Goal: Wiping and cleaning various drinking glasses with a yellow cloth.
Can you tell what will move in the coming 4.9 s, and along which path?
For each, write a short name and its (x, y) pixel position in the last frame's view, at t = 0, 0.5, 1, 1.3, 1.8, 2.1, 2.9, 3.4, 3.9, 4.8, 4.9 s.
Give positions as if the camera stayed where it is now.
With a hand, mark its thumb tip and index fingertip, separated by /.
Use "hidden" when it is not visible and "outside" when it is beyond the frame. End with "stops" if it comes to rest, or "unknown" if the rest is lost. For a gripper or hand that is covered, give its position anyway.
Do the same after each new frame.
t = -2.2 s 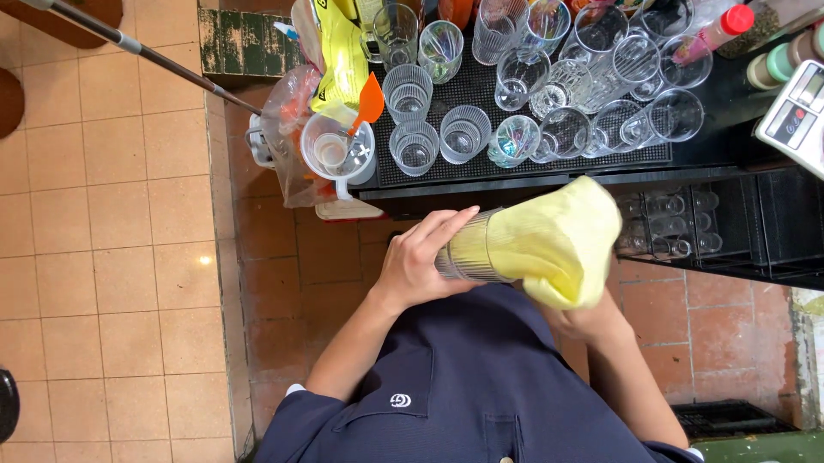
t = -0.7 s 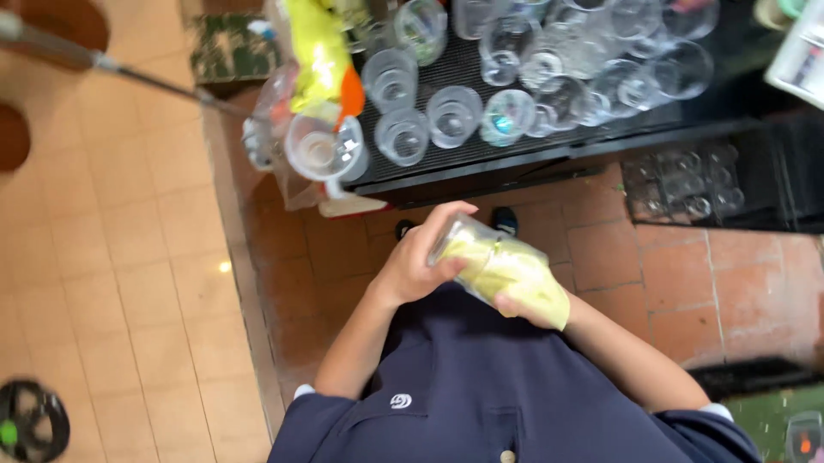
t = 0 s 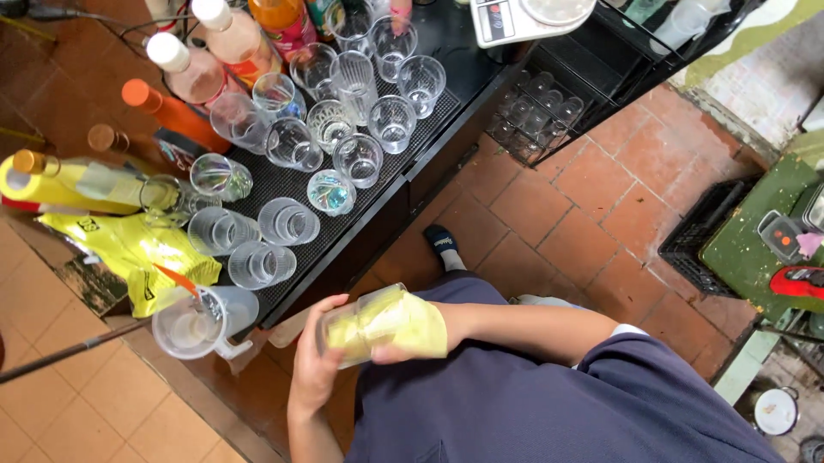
ribbed clear drinking glass: (366, 325) (361, 332) (359, 316) (363, 316) (386, 318) (393, 308) (390, 306) (369, 310) (369, 311) (404, 286) (400, 295)
yellow cloth: (399, 327) (398, 341) (407, 316) (397, 325) (424, 326) (409, 302) (419, 302) (403, 311) (406, 304) (452, 271) (450, 280)
left hand: (339, 350)/(343, 300) (319, 374)/(340, 308) (342, 366)/(329, 288) (333, 349)/(320, 284) (348, 341)/(341, 280) (383, 346)/(350, 290) (385, 344)/(357, 287) (333, 336)/(324, 279) (380, 342)/(327, 302) (385, 348)/(338, 292) (359, 352)/(332, 282)
right hand: (379, 356)/(355, 341) (376, 382)/(359, 362) (383, 339)/(364, 320) (379, 352)/(360, 338) (401, 372)/(376, 347) (403, 294)/(384, 292) (407, 329)/(388, 316) (395, 350)/(369, 327) (391, 342)/(367, 318) (443, 280)/(425, 259) (437, 306)/(420, 279)

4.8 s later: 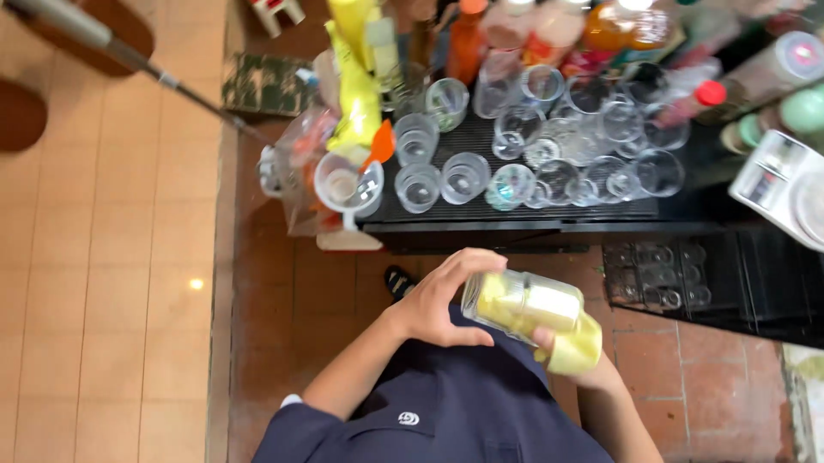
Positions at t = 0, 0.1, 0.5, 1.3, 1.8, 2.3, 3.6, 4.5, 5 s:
ribbed clear drinking glass: (521, 304) (515, 307) (504, 312) (457, 261) (491, 290) (486, 319) (484, 324) (498, 326) (477, 311)
yellow cloth: (551, 327) (545, 331) (533, 326) (536, 296) (516, 305) (513, 343) (509, 337) (523, 336) (527, 335)
left hand: (490, 334)/(497, 265) (479, 319)/(489, 253) (465, 319)/(482, 278) (447, 288)/(439, 232) (470, 317)/(468, 256) (457, 337)/(464, 280) (458, 341)/(464, 275) (450, 347)/(471, 282) (441, 331)/(437, 274)
right hand: (542, 326)/(531, 298) (519, 341)/(518, 310) (526, 330)/(512, 312) (600, 336)/(536, 301) (518, 337)/(514, 328) (530, 406)/(506, 336) (503, 374)/(490, 344) (577, 362)/(507, 310) (571, 414)/(531, 367)

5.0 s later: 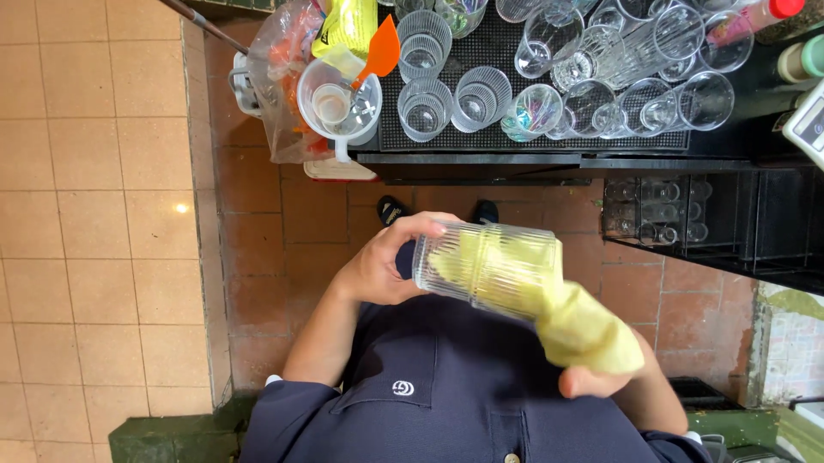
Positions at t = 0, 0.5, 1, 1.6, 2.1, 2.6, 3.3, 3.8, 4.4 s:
ribbed clear drinking glass: (488, 268) (493, 236) (507, 245) (498, 241) (510, 231) (482, 246) (495, 256) (465, 235) (478, 248)
yellow cloth: (541, 293) (546, 261) (550, 256) (528, 258) (533, 246) (511, 261) (528, 268) (477, 251) (509, 259)
left hand: (445, 288)/(445, 228) (442, 267)/(448, 189) (463, 283)/(464, 213) (463, 255)/(466, 194) (484, 277)/(469, 192) (467, 247)/(462, 204) (463, 285)/(463, 222) (452, 233)/(445, 193) (450, 267)/(451, 201)
right hand: (583, 377)/(542, 327) (551, 304)/(546, 269) (570, 265)/(550, 241) (525, 286)/(520, 284) (563, 254)/(533, 245) (501, 282)/(495, 276) (515, 323)/(497, 251) (463, 272)/(458, 245) (511, 270)/(489, 244)

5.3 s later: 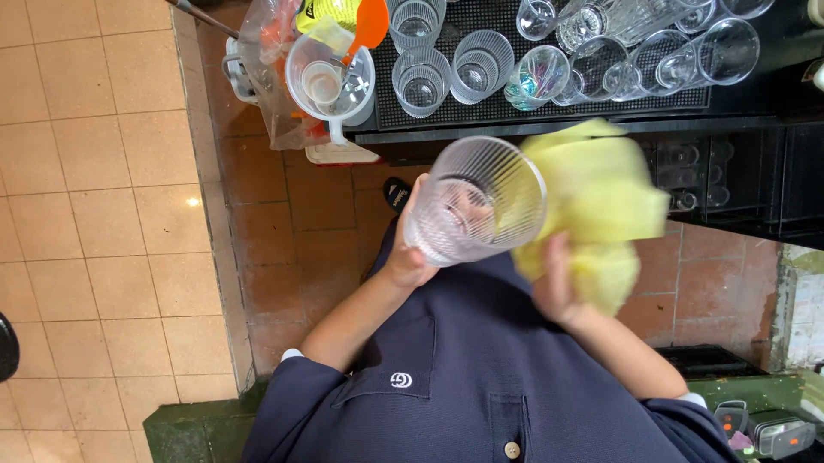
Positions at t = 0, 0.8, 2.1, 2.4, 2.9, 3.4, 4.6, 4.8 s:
ribbed clear drinking glass: (474, 202) (464, 217) (490, 249) (442, 206) (494, 231) (499, 222) (502, 235) (509, 249)
yellow cloth: (586, 212) (557, 222) (530, 250) (535, 231) (529, 256) (528, 244) (521, 255) (529, 257)
left hand: (425, 257)/(444, 178) (479, 290)/(470, 183) (482, 313)/(502, 193) (472, 267)/(428, 146) (513, 268)/(495, 182) (493, 254)/(510, 207) (479, 262)/(481, 179) (475, 274)/(496, 203)
right hand: (574, 231)/(570, 190) (514, 316)/(496, 256) (530, 314)/(482, 241) (492, 288)/(484, 251) (501, 297)/(505, 238) (485, 269)/(473, 254) (495, 285)/(486, 250) (533, 268)/(507, 237)

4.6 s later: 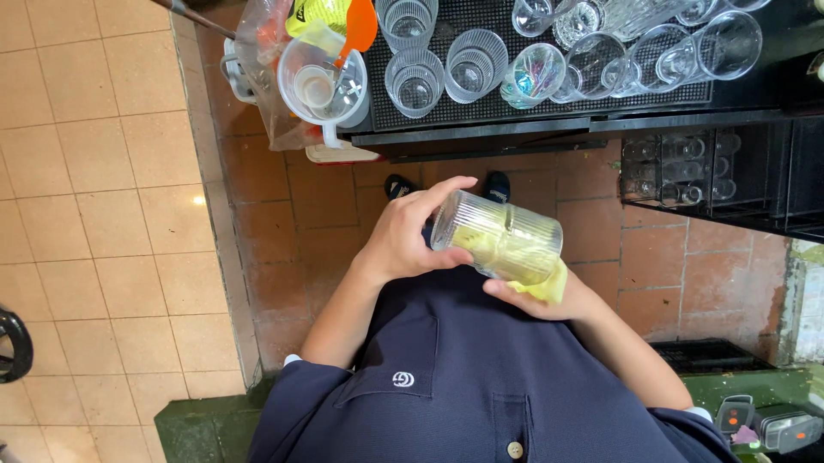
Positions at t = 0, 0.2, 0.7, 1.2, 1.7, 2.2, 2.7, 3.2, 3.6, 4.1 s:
ribbed clear drinking glass: (497, 238) (504, 251) (529, 221) (627, 171) (584, 128) (522, 141) (591, 132) (623, 223) (641, 172) (669, 132)
yellow cloth: (518, 257) (526, 258) (534, 241) (626, 192) (620, 147) (744, 52) (666, 76) (666, 172) (706, 157) (681, 140)
left hand: (473, 266)/(474, 182) (470, 278)/(489, 207) (517, 210)/(515, 165) (602, 190)/(653, 103) (622, 159)/(589, 84) (510, 160)/(517, 108) (610, 192)/(583, 106) (605, 255)/(635, 146) (554, 189)/(603, 174) (648, 197)/(603, 102)
right hand: (492, 288)/(483, 253) (530, 270)/(504, 238) (513, 271)/(506, 246) (640, 213)/(608, 174) (597, 169)/(590, 139) outside (719, 189)/(617, 123) (702, 217)/(582, 164) (685, 217)/(657, 119) (685, 180)/(670, 78)

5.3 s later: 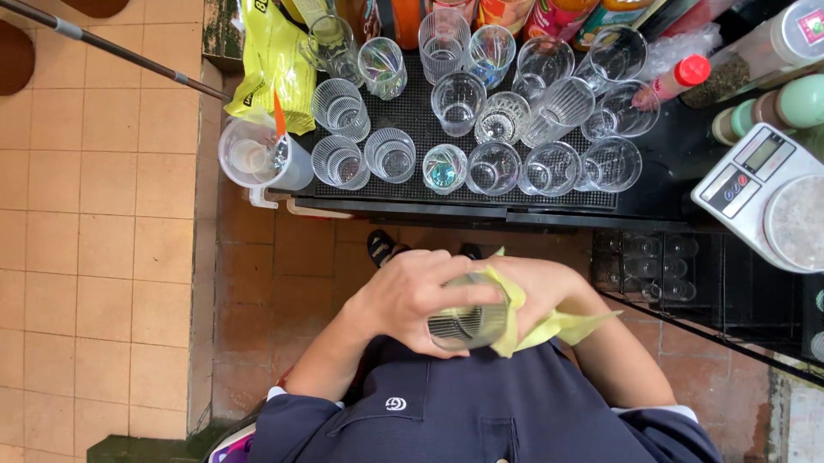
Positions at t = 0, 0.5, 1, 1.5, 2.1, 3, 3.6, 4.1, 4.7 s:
ribbed clear drinking glass: (467, 313) (464, 272) (486, 252) (471, 196) (382, 76) (409, 101) stops
yellow cloth: (525, 322) (521, 280) (529, 256) (492, 292) (547, 271) (534, 274) (534, 269) (510, 264) (522, 261)
ribbed clear drinking glass: (341, 109) (341, 109) (341, 109) (341, 109) (341, 109) (341, 109) (341, 109) (342, 108) (373, 164)
left hand: (464, 347)/(492, 288) (474, 305)/(473, 236) (456, 274)/(452, 198) (477, 236)/(440, 160) (410, 106)/(385, 37) (418, 127)/(404, 67) (377, 97)/(351, 65) (361, 122)/(316, 73) (376, 170)/(316, 96)
right hand: (508, 352)/(460, 303) (468, 299)/(473, 225) (528, 303)/(562, 229) (526, 281)/(502, 259) (585, 256)/(556, 238) (575, 260)/(549, 246) (563, 257)/(544, 246) (539, 257)/(522, 245) (552, 242)/(522, 231)

